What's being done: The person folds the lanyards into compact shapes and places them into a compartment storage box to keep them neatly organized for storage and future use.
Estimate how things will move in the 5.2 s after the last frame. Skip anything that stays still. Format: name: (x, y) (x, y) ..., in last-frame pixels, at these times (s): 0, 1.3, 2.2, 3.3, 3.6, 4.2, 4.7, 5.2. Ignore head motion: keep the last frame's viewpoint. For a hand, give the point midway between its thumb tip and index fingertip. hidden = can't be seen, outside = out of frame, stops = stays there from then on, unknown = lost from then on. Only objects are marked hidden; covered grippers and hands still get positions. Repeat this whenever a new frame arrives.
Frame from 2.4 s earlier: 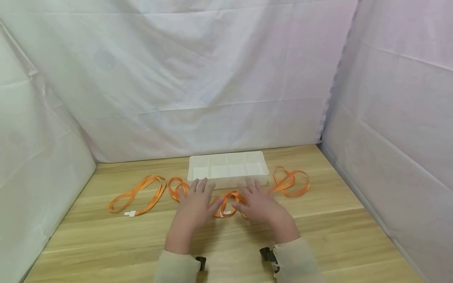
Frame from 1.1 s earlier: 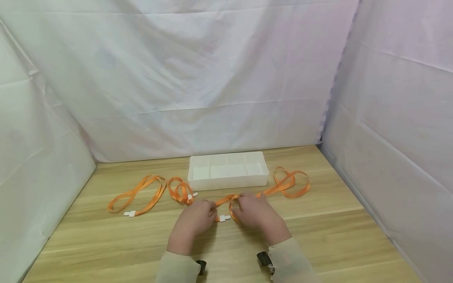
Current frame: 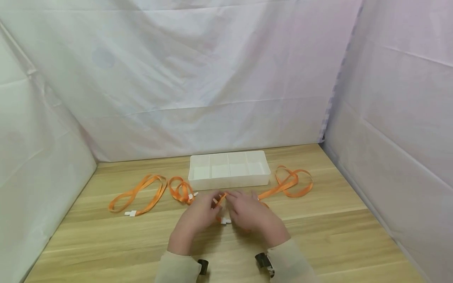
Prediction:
orange lanyard with white clip: (223, 204) (233, 193) (243, 195) (244, 196) (243, 194) (243, 194) (245, 191) (247, 190)
left hand: (224, 203) (235, 192) (247, 198) (245, 200) (248, 199) (247, 203) (245, 209) (246, 211)
right hand: (227, 203) (225, 180) (234, 174) (235, 175) (235, 173) (239, 170) stops

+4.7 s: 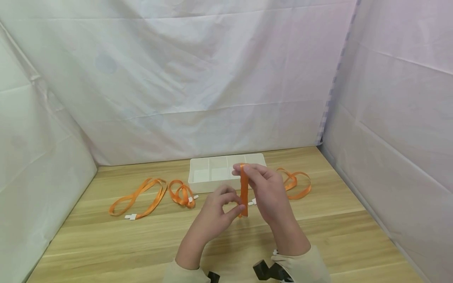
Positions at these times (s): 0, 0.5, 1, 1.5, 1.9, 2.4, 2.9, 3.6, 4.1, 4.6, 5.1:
orange lanyard with white clip: (244, 192) (246, 191) (243, 191) (242, 190) (240, 195) (239, 194) (239, 194) (241, 195) (236, 197) (236, 196) (236, 203)
left hand: (245, 210) (245, 212) (246, 195) (247, 189) (241, 181) (246, 184) (245, 188) (244, 182) (234, 180) (233, 176) (232, 176)
right hand: (240, 169) (239, 168) (237, 170) (235, 173) (234, 172) (234, 171) (240, 171) (234, 178) (233, 180) (234, 182) (233, 185)

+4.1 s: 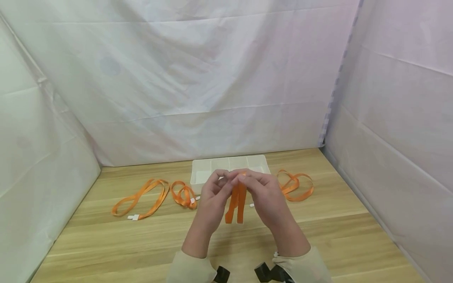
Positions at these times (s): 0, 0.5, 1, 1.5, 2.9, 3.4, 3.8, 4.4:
orange lanyard with white clip: (238, 198) (238, 197) (237, 204) (236, 204) (240, 191) (243, 189) (242, 189) (226, 174)
left hand: (235, 181) (235, 177) (233, 178) (235, 180) (249, 195) (254, 202) (251, 197) (236, 182)
right hand: (235, 181) (236, 183) (235, 186) (233, 189) (237, 171) (237, 161) (239, 166) (245, 185)

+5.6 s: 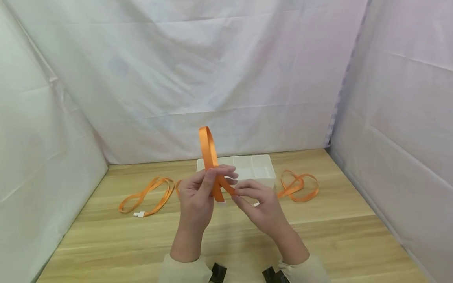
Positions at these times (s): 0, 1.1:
left hand: (224, 172) (217, 158)
right hand: (232, 201) (247, 193)

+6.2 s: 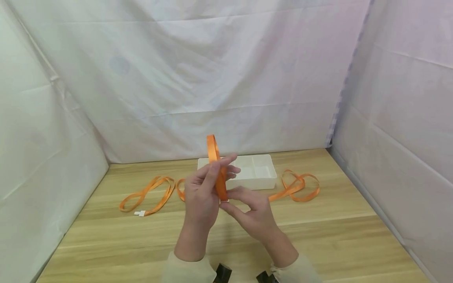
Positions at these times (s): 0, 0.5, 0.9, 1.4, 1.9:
orange lanyard with white clip: (217, 168) (209, 176) (214, 183) stops
left hand: (226, 162) (207, 156) (205, 157) (203, 158) (205, 162)
right hand: (221, 204) (230, 208) (238, 218) (242, 219) (242, 222)

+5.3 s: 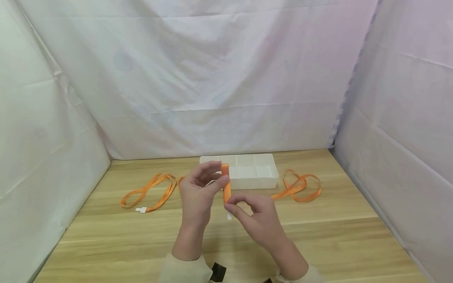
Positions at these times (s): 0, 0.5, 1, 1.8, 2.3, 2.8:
orange lanyard with white clip: (226, 187) (230, 184) (237, 181) (242, 189) (248, 180) (263, 171)
left hand: (225, 171) (229, 173) (236, 179) (241, 186) (231, 179) (206, 171)
right hand: (227, 206) (232, 202) (238, 189) (242, 190) (249, 183) (262, 173)

